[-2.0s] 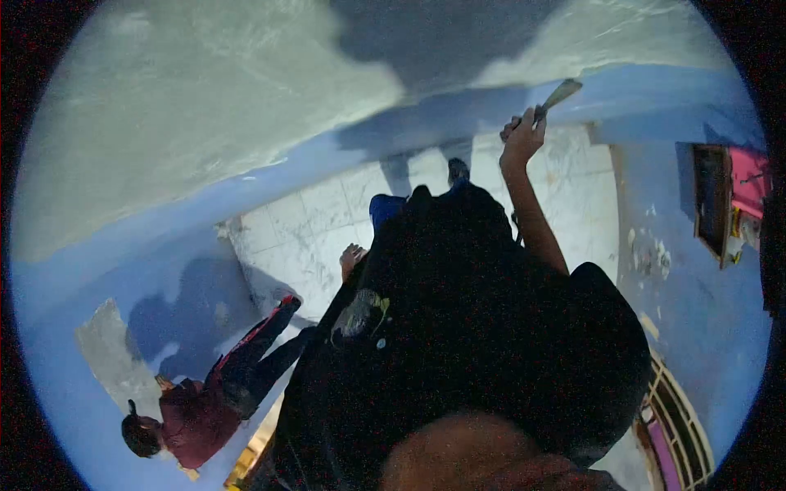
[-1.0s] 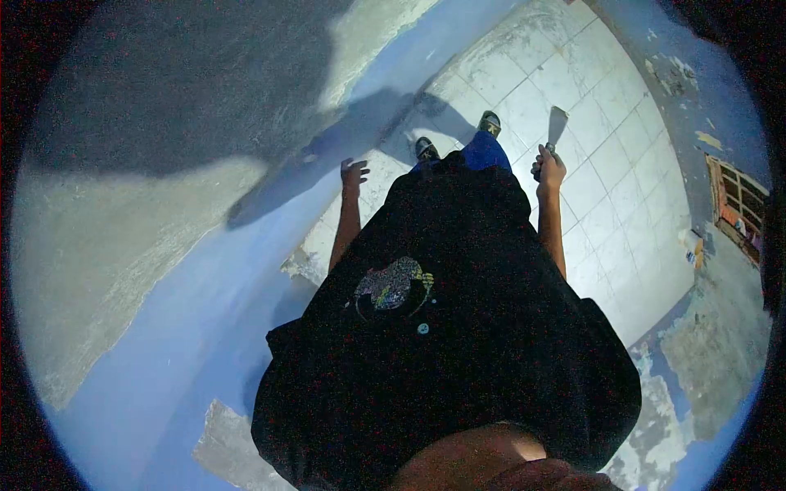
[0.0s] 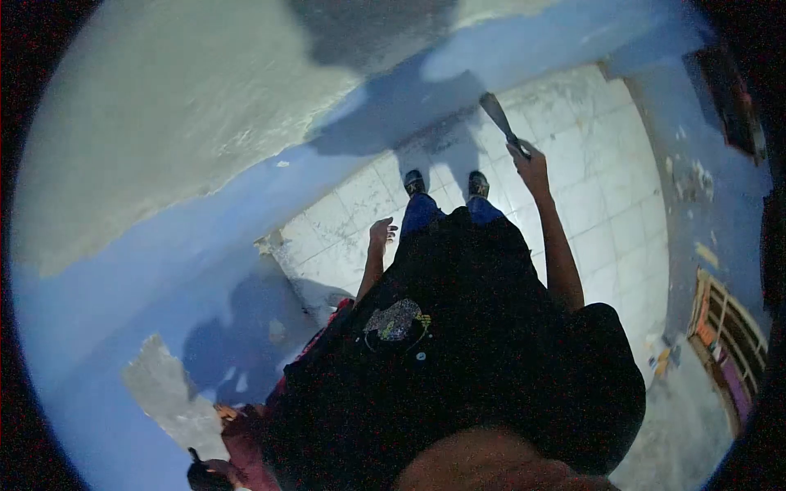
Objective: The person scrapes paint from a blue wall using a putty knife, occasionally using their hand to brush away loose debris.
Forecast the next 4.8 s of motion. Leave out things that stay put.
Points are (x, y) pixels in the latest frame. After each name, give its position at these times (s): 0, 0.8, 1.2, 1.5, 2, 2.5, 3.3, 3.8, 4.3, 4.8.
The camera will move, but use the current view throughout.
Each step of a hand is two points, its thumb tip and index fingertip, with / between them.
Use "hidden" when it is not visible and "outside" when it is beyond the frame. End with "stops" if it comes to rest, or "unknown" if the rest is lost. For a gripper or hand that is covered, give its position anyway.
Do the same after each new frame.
metal putty knife with black handle: (507, 128) (406, 82) (357, 101) (357, 105) (351, 115) (355, 112) (352, 109) (362, 112) (363, 107) (386, 100)
left hand: (390, 217)/(392, 218) (360, 83)/(389, 88) (349, 77)/(364, 86) (355, 84)/(361, 92) (352, 87)/(349, 100) (355, 85)/(356, 99) (355, 82)/(351, 98) (369, 80)/(367, 91) (371, 79)/(365, 92) (397, 72)/(394, 81)
right hand: (509, 148)/(511, 146) (403, 111)/(411, 96) (352, 131)/(353, 125) (349, 133)/(352, 126) (347, 137)/(341, 145) (351, 137)/(351, 137) (344, 133)/(339, 141) (357, 125)/(349, 134) (353, 120)/(349, 129) (378, 106)/(371, 118)

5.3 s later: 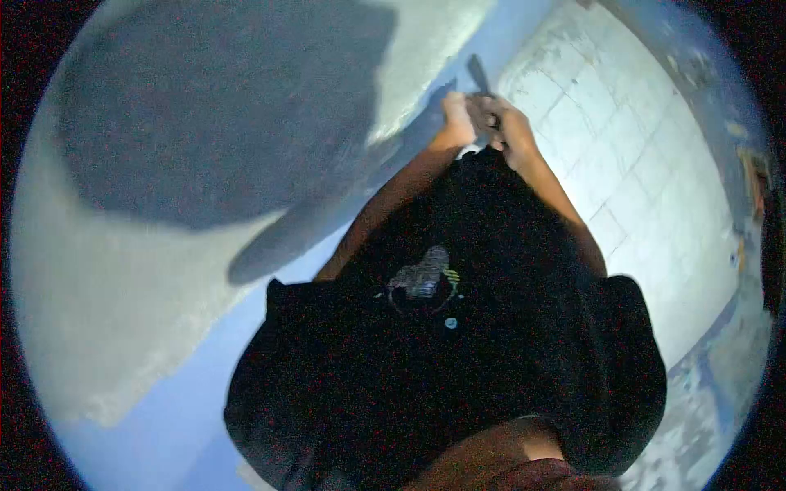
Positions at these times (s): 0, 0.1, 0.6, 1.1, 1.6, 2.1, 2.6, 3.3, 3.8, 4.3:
metal putty knife with black handle: (485, 91) (495, 87) (495, 91) (471, 91) (461, 97) (476, 96) (557, 172) (599, 200) (621, 215) (635, 182)
left hand: (462, 90)/(482, 97) (477, 104)/(493, 113) (492, 119)/(504, 127) (463, 79)/(493, 83) (446, 67)/(457, 77) (443, 87)/(468, 95) (397, 199)/(408, 204) (453, 131)/(463, 141) (572, 103)/(551, 89) unknown
right hand: (491, 103)/(478, 99) (499, 98)/(491, 93) (496, 97)/(493, 95) (477, 101)/(471, 106) (471, 111)/(467, 133) (477, 114)/(478, 121) (547, 175)/(551, 182) (587, 203)/(584, 208) (609, 213)/(609, 222) (629, 183)/(633, 182)

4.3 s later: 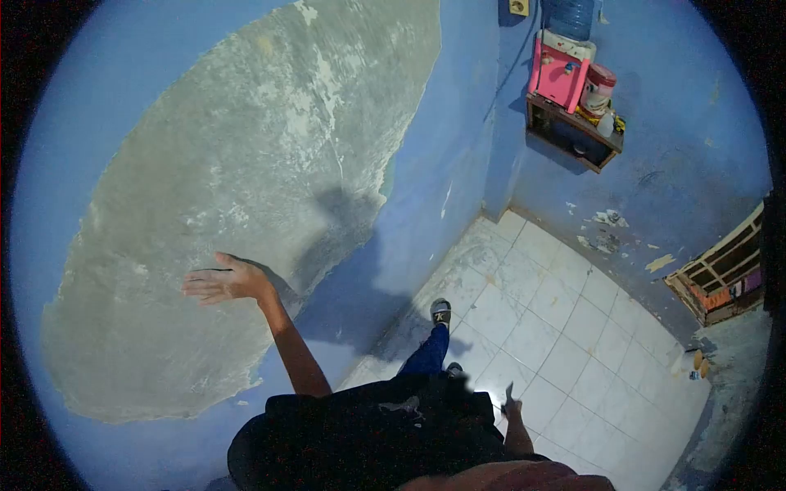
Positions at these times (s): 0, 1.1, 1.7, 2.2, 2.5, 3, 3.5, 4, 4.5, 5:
metal putty knife with black handle: (508, 398) (462, 97) (454, 79) (456, 77) (456, 72) stops
left hand: (219, 253)/(188, 274) (337, 82)/(301, 78) (409, 83)/(406, 82) (439, 59)/(452, 57) (443, 56)/(447, 62) (435, 52)/(449, 57) (442, 53)/(450, 60) (435, 54)/(448, 61) stops
right hand: (503, 401)/(506, 399) (469, 111)/(472, 104) (466, 93)/(465, 85) (471, 90)/(469, 85) (469, 92)/(469, 86) (473, 85)/(472, 82) stops

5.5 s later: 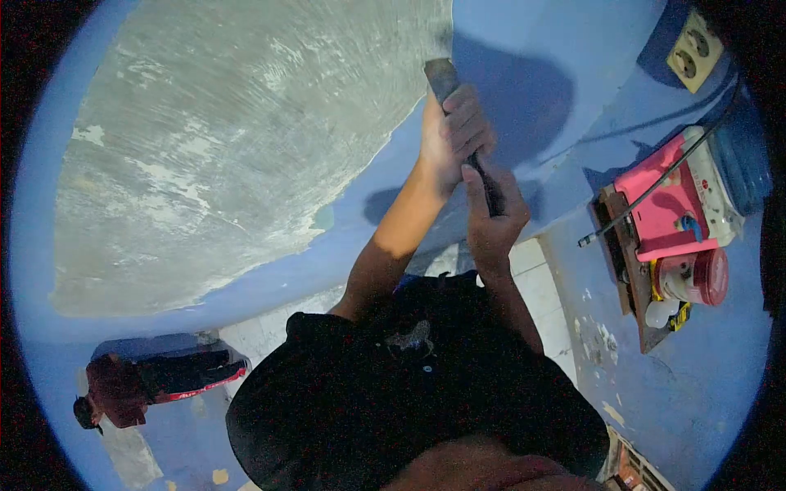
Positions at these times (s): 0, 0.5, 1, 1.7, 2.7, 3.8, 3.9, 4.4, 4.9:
left hand: (440, 79)/(443, 110) (444, 81)/(447, 110) (442, 75)/(448, 106) (446, 86)/(454, 111) (449, 65)/(446, 92) (450, 71)/(445, 92) (450, 75)/(448, 97) (443, 83)/(447, 111) (444, 91)/(450, 119)

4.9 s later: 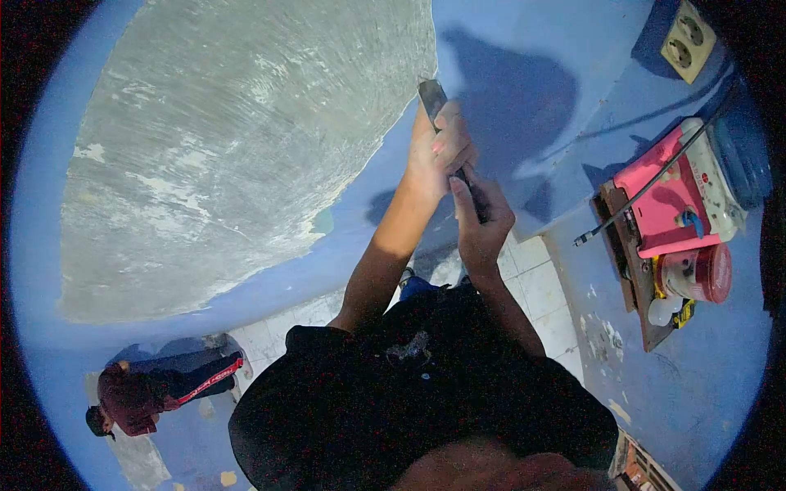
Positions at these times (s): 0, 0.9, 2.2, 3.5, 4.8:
metal putty knife with black handle: (453, 149) (447, 152) (431, 156) (431, 153) (425, 160)
left hand: (432, 94)/(437, 122) (423, 104)/(424, 139) (412, 101)/(419, 135) (414, 100)/(420, 135) (415, 93)/(422, 133)
right hand: (459, 184)/(464, 172) (454, 189)/(460, 182) (431, 196)/(443, 185) (430, 194)/(442, 188) (424, 191)/(433, 183)

